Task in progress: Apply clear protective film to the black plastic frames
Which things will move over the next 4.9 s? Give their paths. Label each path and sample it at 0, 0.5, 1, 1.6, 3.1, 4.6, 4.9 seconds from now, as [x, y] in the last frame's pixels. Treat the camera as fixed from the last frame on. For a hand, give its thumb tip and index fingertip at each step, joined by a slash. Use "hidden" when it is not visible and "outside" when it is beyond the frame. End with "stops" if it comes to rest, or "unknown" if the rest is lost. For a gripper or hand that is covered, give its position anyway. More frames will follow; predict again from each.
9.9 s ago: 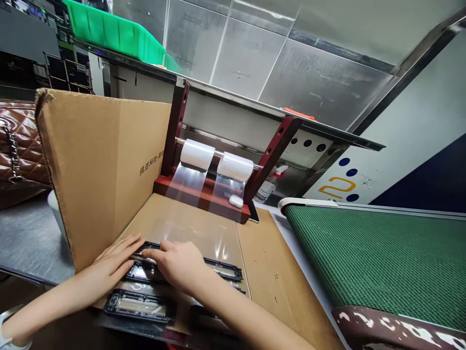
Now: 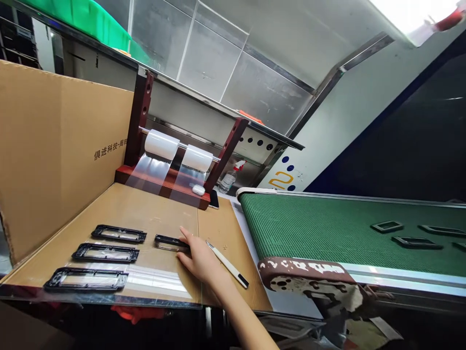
black plastic frame: [173, 244] [175, 245] [164, 298] [170, 294] [153, 303] [178, 293] [178, 293]
clear protective film strip: [186, 188] [186, 188] [182, 209] [180, 208] [180, 206] [189, 191] [189, 191]
right hand: [182, 256]/[181, 227] [183, 251]/[180, 228] [176, 311]/[170, 279] [172, 313]/[169, 288] [153, 323]/[153, 290] [126, 302]/[125, 269] [124, 286]/[117, 263]

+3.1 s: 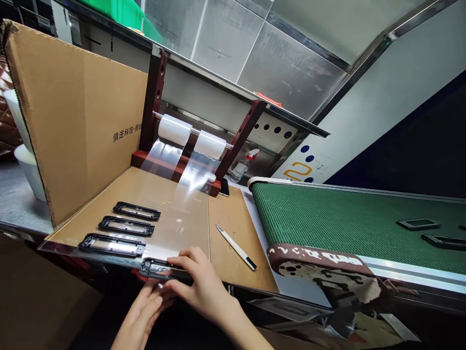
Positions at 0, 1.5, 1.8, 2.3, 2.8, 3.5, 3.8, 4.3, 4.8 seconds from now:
black plastic frame: [166, 272] [186, 267] stops
black plastic frame: [112, 245] [112, 245] [114, 246] [102, 286] [87, 301] [89, 304] [94, 300] [87, 324] outside
clear protective film strip: [191, 190] [200, 176] stops
left hand: [160, 287]/[164, 272] [106, 286]/[110, 274] [103, 268]/[108, 261] [77, 280]/[87, 265] [46, 290]/[71, 273] [62, 301]/[83, 281] [52, 313]/[87, 279] [45, 330]/[65, 303] outside
right hand: [167, 287]/[166, 260] [144, 267]/[142, 240] [141, 255]/[134, 235] [128, 308]/[125, 282] [125, 328]/[114, 306] [108, 330]/[121, 275] [114, 320]/[130, 271] [116, 336]/[126, 285] outside/[74, 339]

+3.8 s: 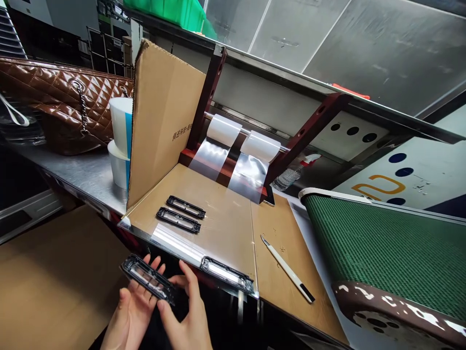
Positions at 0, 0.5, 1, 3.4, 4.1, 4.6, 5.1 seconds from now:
black plastic frame: [151, 280] [145, 299] [105, 347] hidden hidden hidden hidden
black plastic frame: [178, 221] [178, 221] [178, 221] [178, 224] [152, 292] [147, 307] [148, 310]
left hand: [126, 282]/[145, 259] [121, 295]/[131, 275] outside/[82, 333] [94, 297]/[102, 291] [138, 290]/[148, 269] unknown
right hand: [165, 305]/[180, 264] [166, 319]/[175, 275] outside/[134, 306] [194, 239]/[194, 221] [181, 326]/[179, 291] [177, 342]/[181, 318] [182, 340]/[187, 323]

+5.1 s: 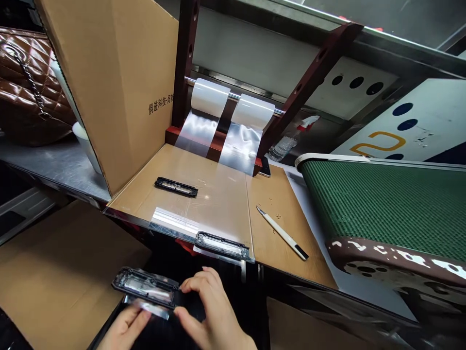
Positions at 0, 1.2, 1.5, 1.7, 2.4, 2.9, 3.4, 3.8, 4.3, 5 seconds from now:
black plastic frame: [148, 288] [163, 290] [165, 291] [166, 290] [163, 297] [154, 316] [161, 310] [151, 310] outside outside
left hand: [149, 302]/[157, 297] [141, 287]/[144, 276] [132, 281]/[137, 277] [130, 277]/[133, 265] [130, 283]/[130, 265] [134, 276]/[151, 276] [147, 319]/[158, 299] [136, 318]/[144, 301] outside outside
right hand: [182, 309]/[184, 295] [194, 307]/[197, 301] [196, 307]/[198, 300] [197, 305]/[198, 298] [190, 293]/[178, 284] [180, 307]/[169, 304] [180, 290]/[168, 295] [174, 290]/[167, 293] [186, 275]/[187, 272] [175, 281]/[178, 276]

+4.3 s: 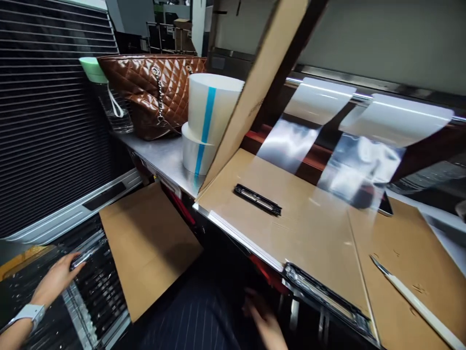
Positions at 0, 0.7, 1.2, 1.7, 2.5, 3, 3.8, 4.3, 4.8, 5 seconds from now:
black plastic frame: [86, 253] [93, 262] [76, 265] hidden hidden hidden hidden hidden hidden hidden
black plastic frame: [257, 200] [257, 200] [257, 200] [257, 200] [254, 201] [244, 191] [236, 220] [232, 230] stops
left hand: [89, 255]/[85, 253] [92, 266]/[89, 261] [85, 270]/[82, 266] unknown
right hand: [247, 296]/[243, 290] [231, 294]/[230, 288] [228, 294]/[227, 290] [234, 309]/[232, 298] [294, 260]/[295, 225] [273, 211]/[274, 186] [278, 247]/[267, 212] [269, 265]/[260, 225] [258, 259]/[256, 221] [258, 261]/[255, 224]

